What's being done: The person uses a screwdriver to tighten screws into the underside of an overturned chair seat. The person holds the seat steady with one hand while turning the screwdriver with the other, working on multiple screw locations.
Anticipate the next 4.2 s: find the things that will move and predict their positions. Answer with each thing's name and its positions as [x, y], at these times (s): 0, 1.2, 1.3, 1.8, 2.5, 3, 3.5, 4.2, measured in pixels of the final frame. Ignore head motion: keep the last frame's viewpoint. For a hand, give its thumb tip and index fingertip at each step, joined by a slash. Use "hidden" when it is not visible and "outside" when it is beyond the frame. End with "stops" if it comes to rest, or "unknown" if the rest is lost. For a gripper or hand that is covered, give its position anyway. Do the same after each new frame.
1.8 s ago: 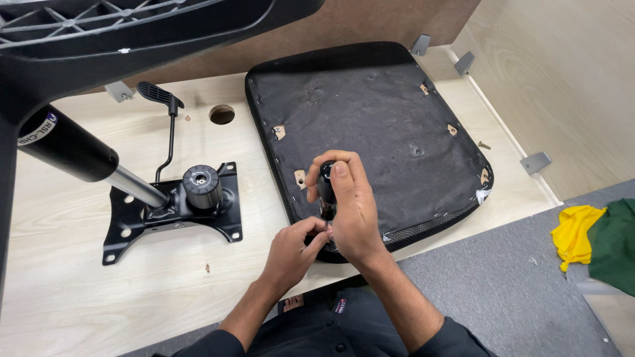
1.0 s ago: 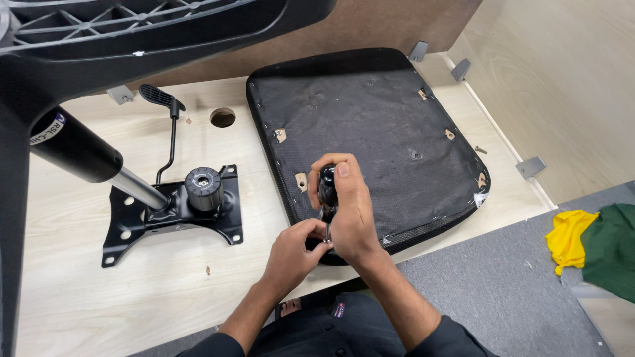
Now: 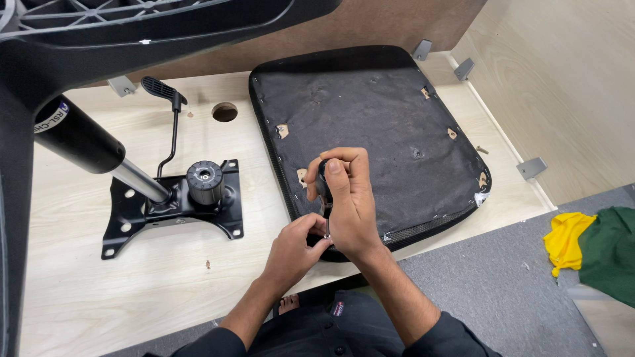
right hand: [337, 165]/[324, 162] [337, 166]/[330, 160] [339, 166]/[323, 162] [340, 163]/[335, 159] [332, 166]/[329, 162] [332, 171]/[327, 166] [337, 167]/[319, 173] [352, 163]/[333, 165]

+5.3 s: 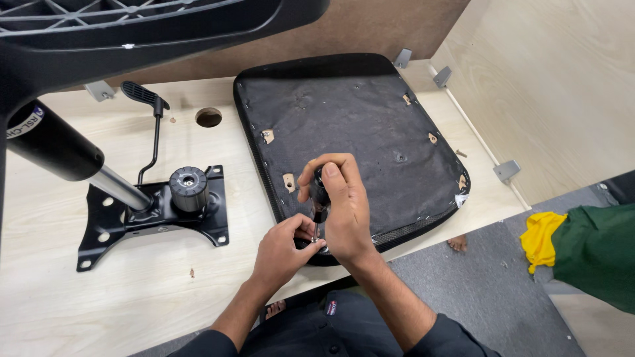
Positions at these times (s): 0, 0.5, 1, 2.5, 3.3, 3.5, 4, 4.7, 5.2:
right hand: [333, 170]/[316, 174] [324, 168]/[322, 165] [321, 170]/[323, 164] [335, 175]/[314, 177] [322, 174]/[306, 181] [319, 174]/[313, 175] [324, 169]/[321, 166] [321, 173]/[308, 175] [317, 168]/[315, 166]

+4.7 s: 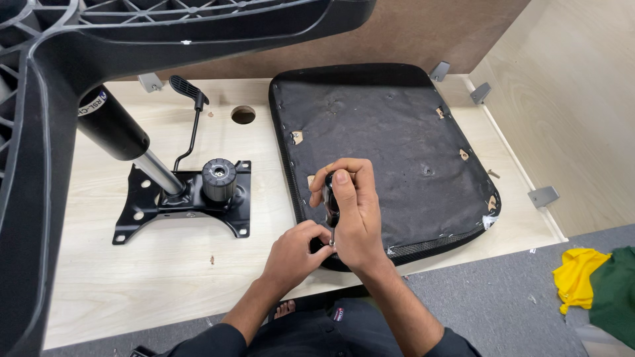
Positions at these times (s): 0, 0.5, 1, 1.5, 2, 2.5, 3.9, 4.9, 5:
black-handled screwdriver: [330, 201] [333, 198] [333, 199] [333, 202] [341, 198] [336, 199] [338, 204] [405, 186] [409, 181]
small metal screw: [331, 244] [331, 243] [329, 242] [330, 245] [330, 244] [331, 245] [331, 241] [314, 206] [302, 201]
left hand: [333, 250]/[327, 245] [335, 248]/[326, 245] [333, 248]/[326, 242] [333, 250]/[326, 244] [337, 250]/[325, 246] [337, 249]/[325, 244] [333, 246]/[327, 244] [317, 208]/[319, 198] [305, 199]/[316, 194]
right hand: [342, 175]/[330, 176] [339, 169]/[338, 168] [331, 175]/[335, 172] [342, 176]/[334, 172] [351, 171]/[338, 169] [354, 170]/[324, 183] [358, 174]/[330, 187] [462, 163]/[422, 158] [458, 157]/[425, 155]

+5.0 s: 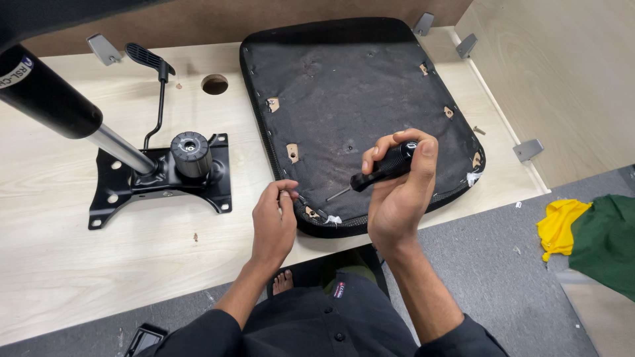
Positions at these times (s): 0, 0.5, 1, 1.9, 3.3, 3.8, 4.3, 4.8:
black-handled screwdriver: [379, 171] [389, 159] [371, 162] [367, 160] [309, 104] [315, 105] [311, 107] [303, 106]
black chair seat: [360, 125] [376, 136] [376, 135] [389, 143] [390, 155] stops
left hand: [284, 191]/[296, 186] [298, 161]/[277, 160] [291, 167]/[264, 176] [314, 181]/[277, 188] [301, 152]/[297, 150] [303, 151]/[299, 147] [301, 152]/[297, 150] [302, 150]/[297, 155]
right hand: [428, 145]/[395, 143] [372, 128]/[378, 132] [356, 165]/[359, 160] [355, 166]/[366, 168] [300, 86]/[298, 93] [303, 84]/[307, 91] [299, 85]/[301, 97] [286, 85]/[290, 103]

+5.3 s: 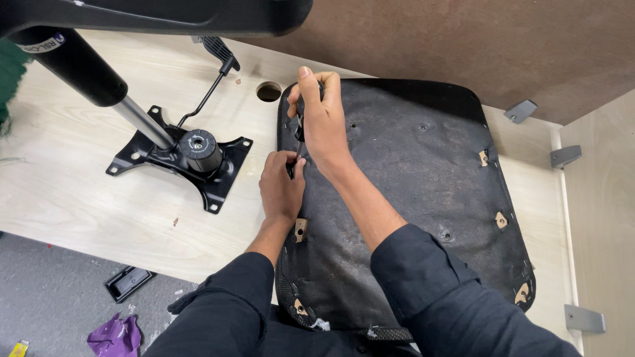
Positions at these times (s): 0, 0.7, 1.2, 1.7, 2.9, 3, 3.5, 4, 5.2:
right hand: [305, 69]/[302, 85] [302, 85]/[304, 100] [294, 79]/[279, 97] [292, 83]/[291, 94] [289, 81]/[291, 92] [289, 82]/[289, 92] [291, 86]/[293, 95] [303, 82]/[283, 98] [308, 79]/[290, 89]

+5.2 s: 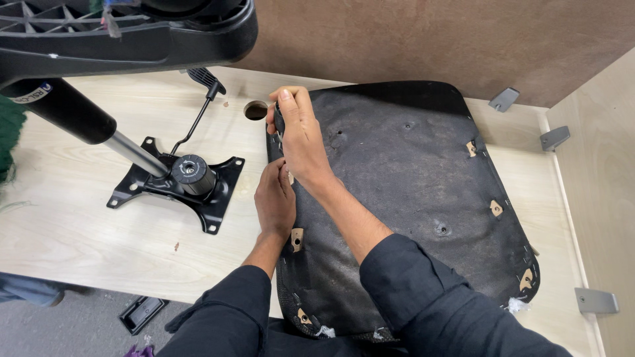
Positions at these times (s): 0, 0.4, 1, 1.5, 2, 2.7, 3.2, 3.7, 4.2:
right hand: [285, 95]/[270, 106] [276, 97]/[263, 109] [281, 99]/[269, 110] [276, 101]/[269, 109] [278, 97]/[282, 101] [284, 93]/[287, 102] [288, 95]/[278, 105] [287, 99]/[273, 110] [275, 103]/[275, 111]

